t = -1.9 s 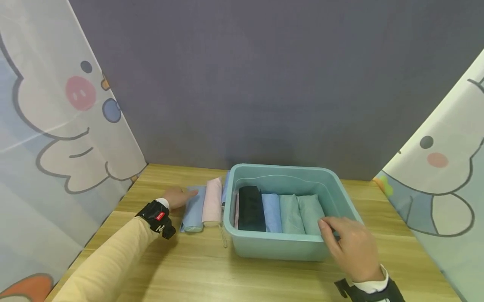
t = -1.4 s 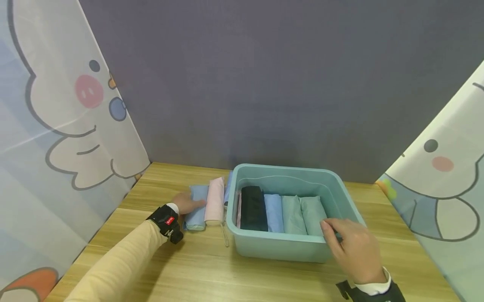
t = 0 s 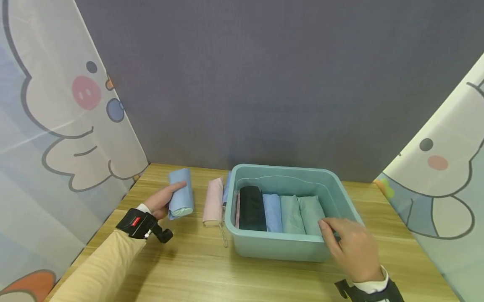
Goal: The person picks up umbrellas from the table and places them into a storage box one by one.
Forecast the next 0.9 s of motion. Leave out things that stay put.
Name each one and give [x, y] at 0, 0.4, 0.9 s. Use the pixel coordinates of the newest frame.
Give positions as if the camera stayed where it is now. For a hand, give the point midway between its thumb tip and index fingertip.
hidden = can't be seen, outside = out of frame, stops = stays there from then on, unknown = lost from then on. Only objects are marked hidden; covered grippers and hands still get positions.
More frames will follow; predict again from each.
light blue folded umbrella: [181, 194] [193, 173] hidden
left hand: [180, 186] [190, 163] unknown

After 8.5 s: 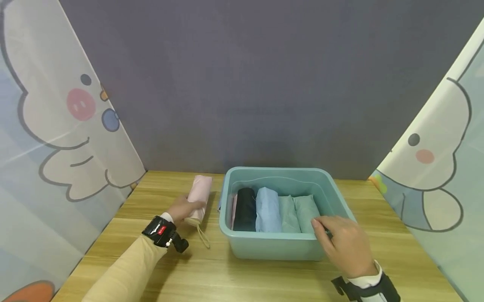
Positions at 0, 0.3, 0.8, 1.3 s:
pink folded umbrella: [199, 198] [189, 180] [182, 149] hidden
left hand: [197, 205] [190, 186] [190, 152] unknown
right hand: [317, 227] [313, 235] [315, 244] unknown

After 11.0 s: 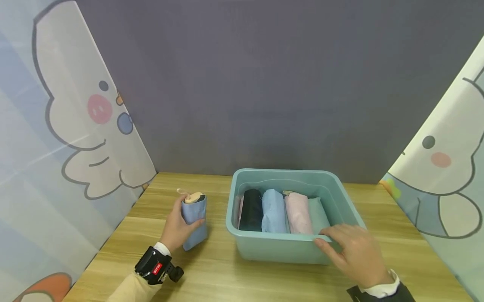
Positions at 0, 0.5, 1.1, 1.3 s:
periwinkle blue folded umbrella with cream handle: [194, 221] [192, 220] [211, 169] hidden
left hand: [192, 211] [191, 215] [214, 165] unknown

